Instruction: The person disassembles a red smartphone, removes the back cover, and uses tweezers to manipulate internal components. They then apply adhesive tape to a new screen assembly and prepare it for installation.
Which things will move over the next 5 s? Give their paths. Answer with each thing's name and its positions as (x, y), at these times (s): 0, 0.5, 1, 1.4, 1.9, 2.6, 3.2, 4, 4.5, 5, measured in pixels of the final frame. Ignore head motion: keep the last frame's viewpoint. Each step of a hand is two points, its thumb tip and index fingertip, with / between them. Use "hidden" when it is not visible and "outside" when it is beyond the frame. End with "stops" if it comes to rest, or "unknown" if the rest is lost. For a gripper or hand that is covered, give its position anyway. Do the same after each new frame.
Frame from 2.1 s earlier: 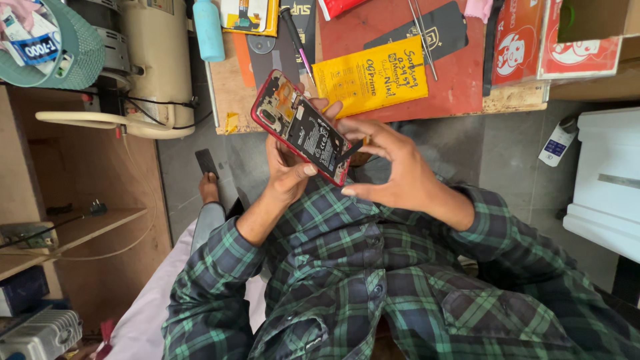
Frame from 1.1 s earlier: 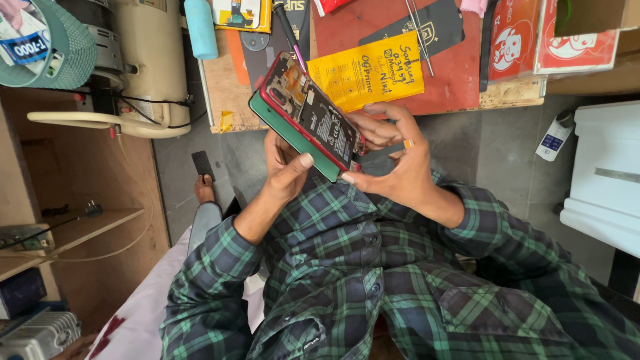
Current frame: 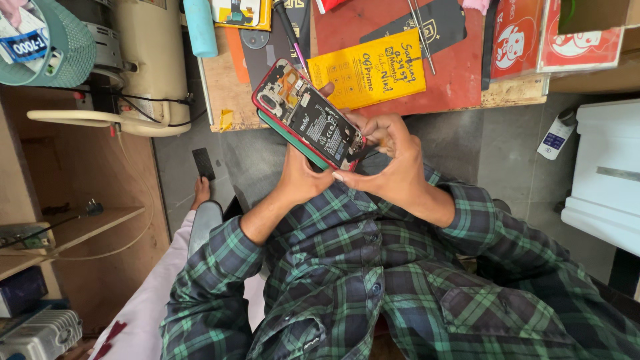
red opened smartphone: (309, 116) (307, 118) (311, 113) (351, 69) (416, 48) outside outside outside stops
screen assembly with green film: (292, 139) (296, 146) (295, 143) (309, 125) (311, 128) (327, 143) (349, 142) (359, 158) (347, 167) (344, 169)
left hand: (348, 159)/(333, 112) (339, 161)/(330, 133) (332, 159)/(329, 136) (335, 162)/(333, 115) (327, 160)/(339, 109) (301, 152)/(344, 136) (348, 159)/(370, 126) (358, 173)/(378, 158) (348, 179)/(368, 166) (346, 181)/(366, 170)
right hand: (339, 173)/(366, 130) (337, 173)/(366, 133) (338, 169)/(377, 121) (376, 144)/(425, 91) (421, 105)/(483, 52) (426, 45)/outside outside (367, 131)/(370, 109) (357, 143)/(363, 103) (354, 147)/(361, 98)

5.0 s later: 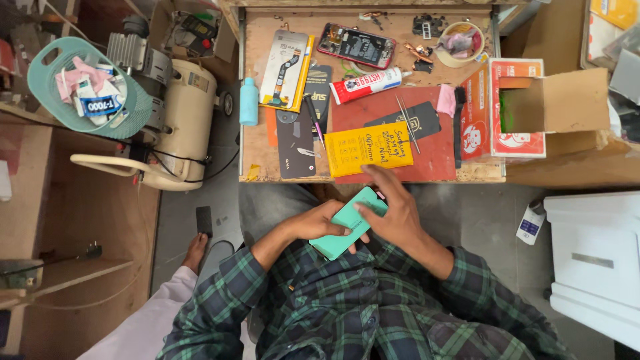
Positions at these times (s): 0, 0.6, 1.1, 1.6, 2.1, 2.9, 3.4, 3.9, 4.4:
screen assembly with green film: (348, 223) (348, 224) (349, 221) (353, 212) (352, 198) (341, 210) (342, 210) (343, 211) (371, 178)
left hand: (348, 235)/(366, 227) (348, 236)/(366, 228) (351, 233)/(369, 227) (357, 220)/(374, 214) (358, 207)/(372, 185) (348, 223)/(361, 211) (347, 221)/(363, 209) (348, 225)/(365, 213) (315, 168)/(337, 174)
right hand: (358, 205)/(366, 165) (358, 208)/(364, 170) (364, 201)/(368, 169) (371, 186)/(373, 160) (365, 193)/(357, 181) (359, 208)/(350, 192) (357, 201)/(352, 193) (368, 194)/(365, 183) (395, 166)/(399, 146)

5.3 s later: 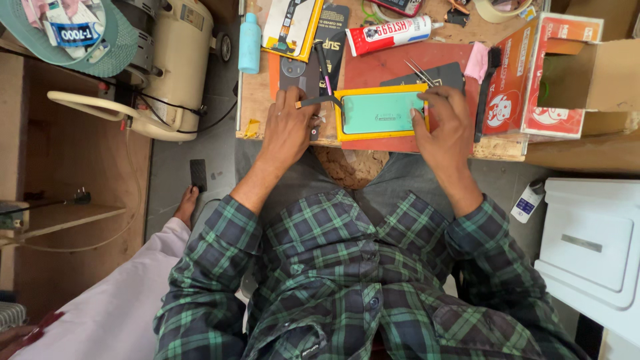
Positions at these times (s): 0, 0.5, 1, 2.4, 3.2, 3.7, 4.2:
left hand: (317, 121)/(315, 112) (316, 137)/(317, 121) (313, 125)/(305, 123) (345, 179)/(351, 172) (353, 180)/(354, 154) (361, 180)/(367, 137) (361, 180)/(367, 136)
right hand: (414, 112)/(421, 98) (376, 150)/(376, 143) (359, 164)/(358, 153) (359, 181)/(360, 183) (424, 111)/(429, 95) (408, 106)/(407, 97) (407, 109)/(404, 98)

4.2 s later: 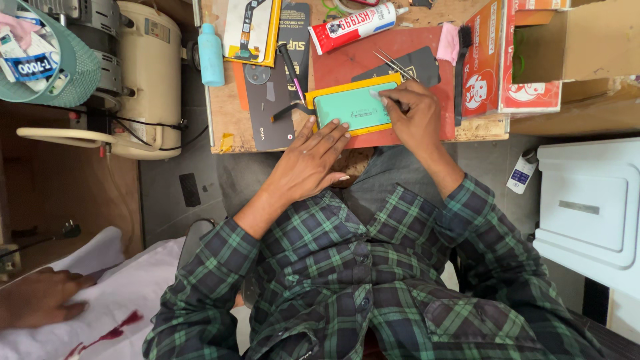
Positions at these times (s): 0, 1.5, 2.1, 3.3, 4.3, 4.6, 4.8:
left hand: (347, 179)/(346, 134) (319, 144)/(305, 117) (320, 144)/(306, 116) (321, 145)/(307, 117) (326, 135)/(324, 126) (284, 103)/(279, 95) (295, 105)/(288, 98)
right hand: (384, 100)/(380, 90) (328, 106)/(327, 101) (327, 105)/(327, 101) (328, 106)/(327, 103) (342, 92)/(342, 90) (360, 80)/(355, 68) (380, 110)/(376, 102)

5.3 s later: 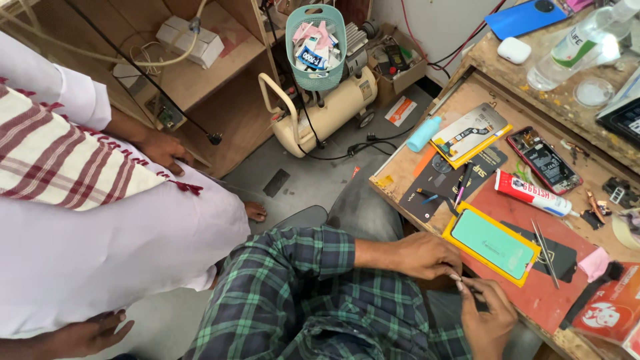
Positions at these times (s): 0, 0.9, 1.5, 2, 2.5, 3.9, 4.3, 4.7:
light blue bottle: (424, 133) (424, 133) (424, 133) (424, 133) (424, 133) (506, 70) hidden hidden
silver screen on yellow packet: (470, 135) (470, 135) (470, 135) (470, 135) (470, 135) (470, 135) (483, 133) (473, 126)
left hand: (451, 277)/(457, 274) (450, 274)/(450, 270) (452, 278)/(448, 273) (448, 277)/(447, 271) (441, 198)/(432, 194) (498, 90)/(490, 72) (470, 152)/(456, 121) (461, 145)/(454, 97)
right hand: (463, 284)/(468, 280) (456, 282)/(458, 279) (457, 285)/(461, 283) (449, 286)/(453, 285) (445, 289)/(449, 286) (449, 291)/(453, 287) (444, 292)/(448, 287) (442, 291)/(446, 287)

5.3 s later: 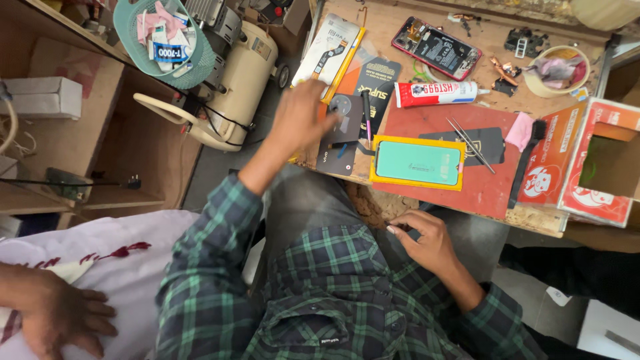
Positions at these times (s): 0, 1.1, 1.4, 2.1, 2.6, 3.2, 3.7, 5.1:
black phone back cover: (340, 135) (325, 139) (316, 119) (369, 78) outside outside outside outside
silver screen on yellow packet: (328, 58) (328, 58) (328, 58) (328, 58) (328, 58) (328, 58) (334, 55) (303, 113)
left hand: (336, 121)/(329, 86) (314, 162)/(319, 158) (296, 146)/(299, 149) (321, 100)/(322, 101) (412, 1)/outside (423, 6)/outside (337, 80)/(312, 57) (309, 136)/(285, 99)
right hand: (391, 228)/(393, 222) (385, 236)/(388, 229) (385, 235)/(389, 229) (386, 234)/(390, 228) (391, 231)/(396, 225) (392, 231)/(397, 225) (388, 232)/(392, 226) (421, 196)/(427, 153)

